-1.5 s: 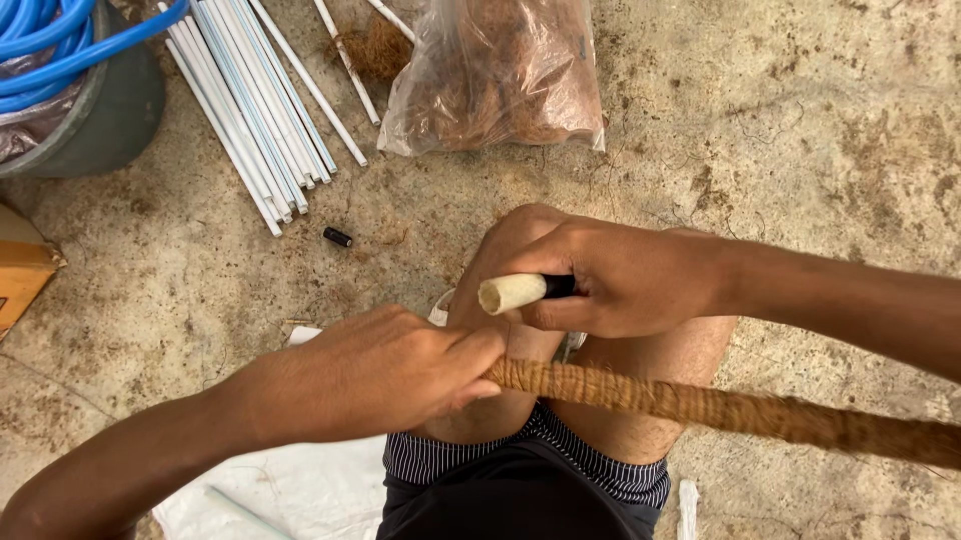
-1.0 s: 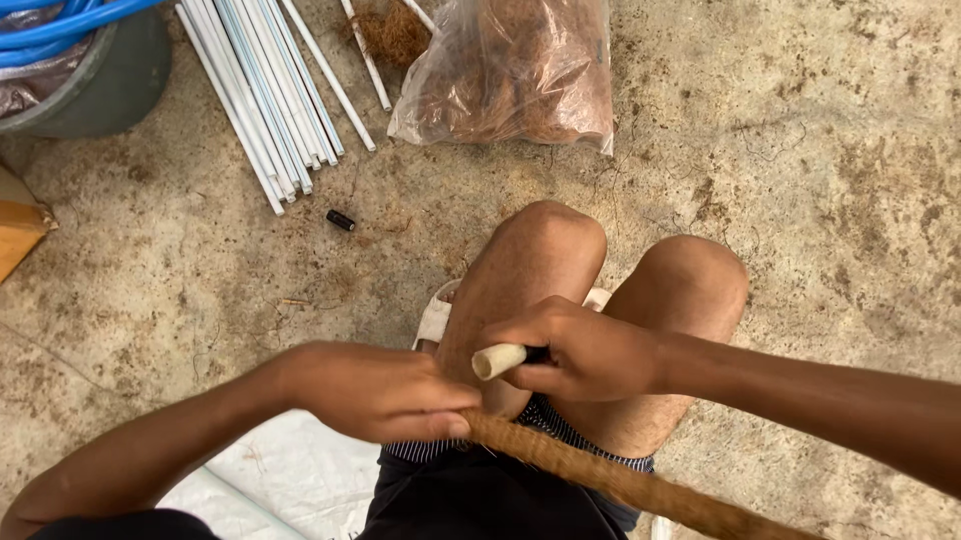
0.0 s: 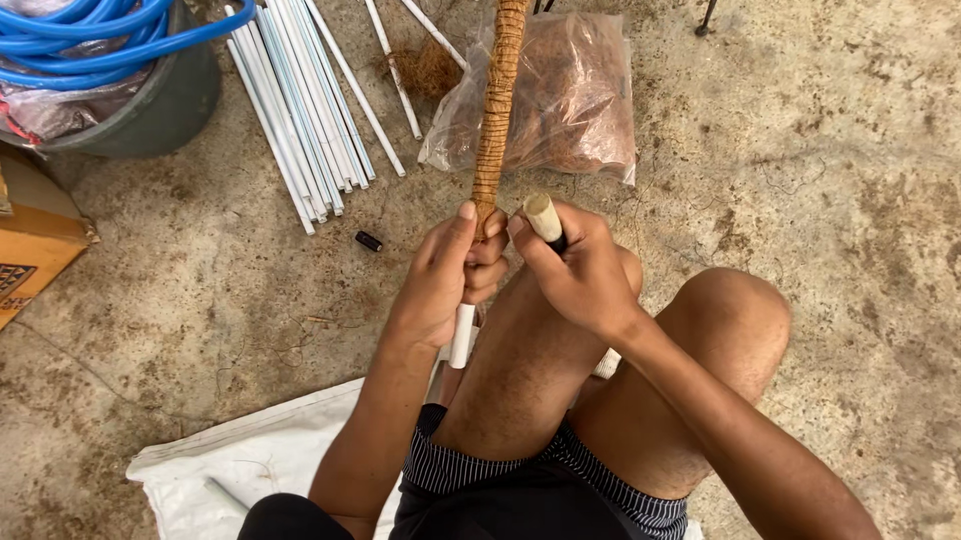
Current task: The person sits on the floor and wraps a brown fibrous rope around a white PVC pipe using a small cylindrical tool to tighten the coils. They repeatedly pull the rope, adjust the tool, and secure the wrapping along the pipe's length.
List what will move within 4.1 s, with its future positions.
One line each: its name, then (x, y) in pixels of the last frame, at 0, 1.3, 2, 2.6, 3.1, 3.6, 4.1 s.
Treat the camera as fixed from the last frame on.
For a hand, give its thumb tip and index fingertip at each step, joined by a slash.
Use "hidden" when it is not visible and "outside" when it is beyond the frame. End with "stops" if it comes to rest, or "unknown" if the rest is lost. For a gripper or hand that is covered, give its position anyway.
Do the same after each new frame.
white PVC pipe wrapped in brown coir: (495, 120) (937, 203) (716, 397) (654, 465) (669, 429) (589, 63) (692, 78)
cream tube spool with black thread: (550, 229) (569, 256) (565, 284) (543, 339) (516, 325) (571, 203) (660, 171)
left hand: (467, 208)/(495, 240) (536, 294)/(516, 266) (505, 374)/(479, 343) (472, 403)/(445, 398) (447, 354)/(452, 378) (529, 207)/(533, 209) (561, 212)/(571, 181)
right hand: (516, 229)/(520, 243) (573, 305)/(547, 277) (530, 336)/(527, 326) (520, 366)/(515, 367) (495, 347)/(491, 352) (548, 202)/(543, 229) (608, 163)/(614, 206)

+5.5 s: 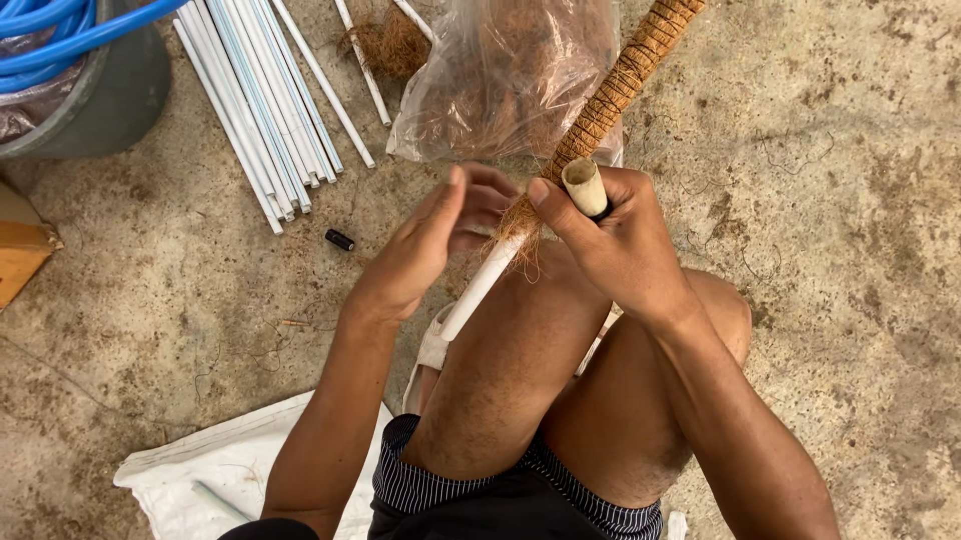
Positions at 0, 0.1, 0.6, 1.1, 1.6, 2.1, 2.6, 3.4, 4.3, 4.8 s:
cream tube spool with black thread: (590, 195) (590, 196) (581, 199) (592, 179) (592, 185) (581, 172) (578, 162) (588, 155) stops
left hand: (455, 178)/(508, 196) (444, 176)/(498, 202) (488, 186)/(523, 216) (537, 245)/(532, 170) (542, 242)/(519, 176) (524, 214)/(512, 194) (523, 189)/(516, 188) (543, 239)/(534, 184) (537, 179)/(525, 175) (545, 194)/(524, 153)
right hand: (532, 191)/(543, 226) (530, 192)/(550, 229) (528, 197)/(545, 230) (538, 169)/(536, 194) (545, 174)/(550, 212) (539, 160)/(544, 200) (538, 148)/(547, 200) (549, 144)/(548, 189) (546, 145)/(540, 186) (549, 143)/(548, 191)

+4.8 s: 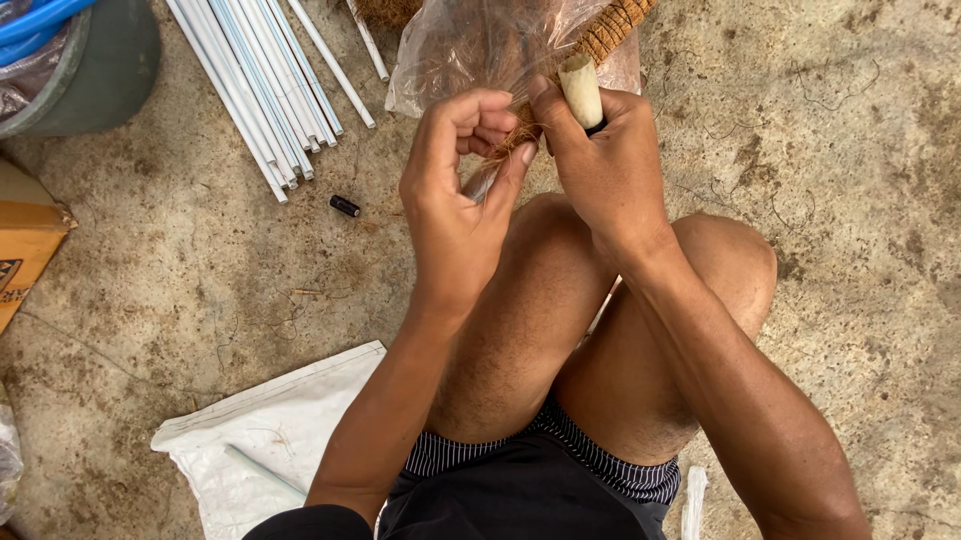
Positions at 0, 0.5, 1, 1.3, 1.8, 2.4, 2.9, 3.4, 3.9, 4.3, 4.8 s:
white PVC pipe wrapped in brown coir: (604, 36) (647, 101) (759, 232) (752, 214) (742, 212) (714, 205) (713, 274) (726, 298) (747, 284) stops
cream tube spool with black thread: (584, 100) (626, 208) (707, 344) (685, 357) (707, 362) (671, 349) (687, 347) (672, 351) (703, 355) (706, 360) (711, 361)
left hand: (535, 146)/(507, 99) (455, 183)/(534, 202) (548, 303)/(596, 351) (610, 362)/(636, 480) (621, 428)/(662, 447) (532, 378)/(572, 371) (531, 336)/(525, 325) (512, 312)/(537, 298) (535, 354)/(555, 326) (562, 362)/(560, 350) (567, 346)/(554, 329)
right hand: (538, 85)/(539, 143) (553, 207)/(596, 227) (636, 366)/(612, 340) (605, 517)/(592, 452) (685, 485)/(644, 431) (603, 382)/(612, 358) (603, 340)/(614, 317) (592, 330)/(613, 316) (620, 338)/(644, 330) (624, 345)/(639, 339) (631, 348)/(645, 340)

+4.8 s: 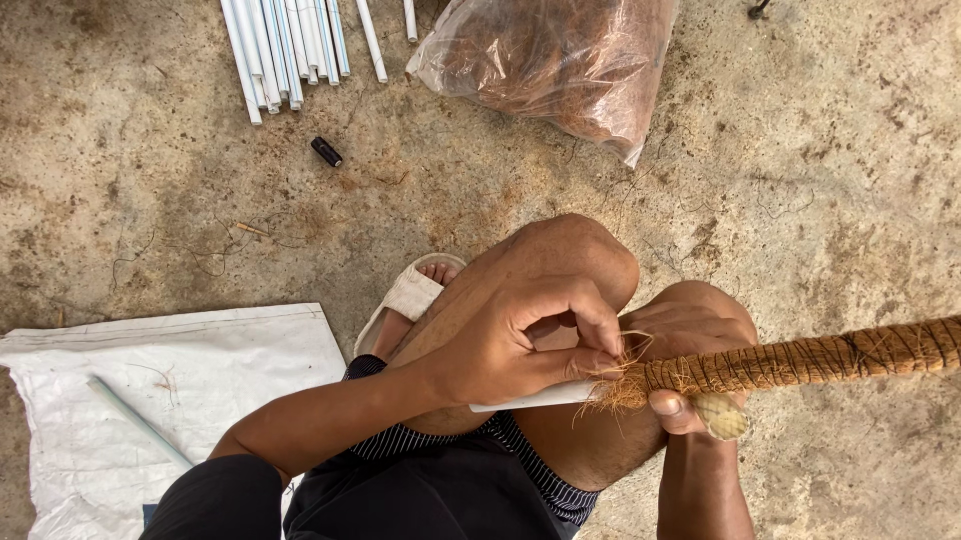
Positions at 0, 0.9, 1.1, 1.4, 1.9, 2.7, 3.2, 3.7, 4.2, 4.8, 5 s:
white PVC pipe wrapped in brown coir: (781, 361) (783, 380) (775, 415) (787, 399) (776, 424) (768, 421) (792, 388) (796, 368) (799, 388) (694, 479) (714, 464)
cream tube spool with black thread: (718, 413) (695, 417) (673, 433) (678, 417) (661, 429) (646, 423) (676, 402) (701, 394) (697, 409) (630, 475) (645, 464)
left hand: (610, 376)/(603, 357) (627, 378)/(601, 368) (608, 371)/(605, 340) (608, 366)/(607, 348) (604, 356)/(600, 341) (600, 331)/(607, 299) (591, 336)/(625, 330) (629, 392)/(644, 325) (630, 393)/(638, 340) (606, 402)/(598, 379) (613, 382)/(616, 331)
right hand: (657, 388)/(647, 378) (637, 385)/(642, 371) (629, 391)/(637, 374) (618, 384)/(630, 369) (597, 381)/(615, 367) (594, 383)/(617, 363) (621, 368)/(649, 343) (647, 354)/(645, 326) (638, 372)/(643, 337) (576, 419)/(595, 388) (592, 411)/(602, 381)

